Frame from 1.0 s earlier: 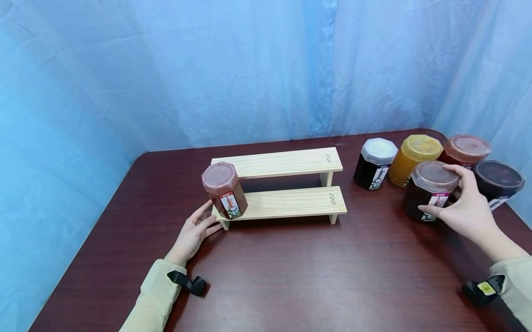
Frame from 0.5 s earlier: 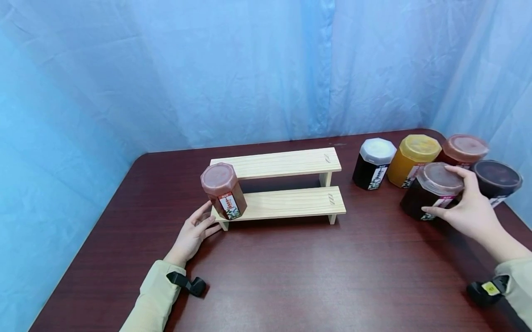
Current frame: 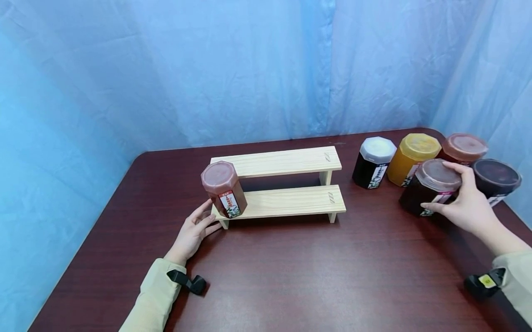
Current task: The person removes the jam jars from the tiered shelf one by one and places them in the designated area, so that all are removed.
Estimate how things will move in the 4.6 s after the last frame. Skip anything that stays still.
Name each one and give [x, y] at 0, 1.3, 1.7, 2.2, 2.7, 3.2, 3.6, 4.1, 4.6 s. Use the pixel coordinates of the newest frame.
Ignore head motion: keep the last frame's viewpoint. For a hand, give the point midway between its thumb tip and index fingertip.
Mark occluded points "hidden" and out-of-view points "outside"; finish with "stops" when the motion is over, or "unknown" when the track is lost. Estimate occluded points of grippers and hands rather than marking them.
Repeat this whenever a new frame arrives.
right hand: [436, 181] [439, 181] [447, 185] [457, 188] [433, 194] [390, 190] [355, 177] [317, 171] [280, 173]

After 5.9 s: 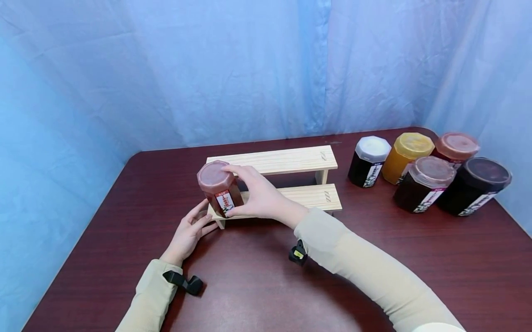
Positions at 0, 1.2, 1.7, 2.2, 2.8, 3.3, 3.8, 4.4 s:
red jam jar with red and white label: [220, 189] [220, 188] [219, 187] [220, 188] [225, 190] [245, 189] [272, 192] hidden
right hand: [229, 191] [226, 189] [226, 189] [226, 188] [232, 188] [253, 189] [280, 192] unknown

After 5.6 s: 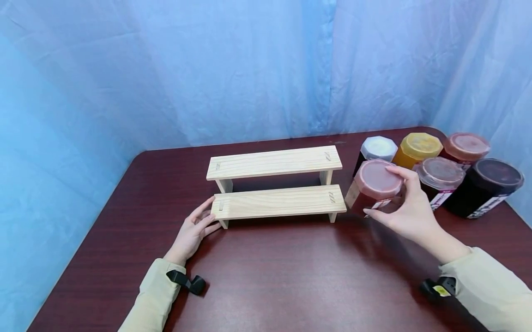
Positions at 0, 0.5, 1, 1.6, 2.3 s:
red jam jar with red and white label: [372, 188] [382, 190] [384, 193] [385, 193] hidden
right hand: [380, 190] [388, 189] [392, 191] [394, 191] unknown

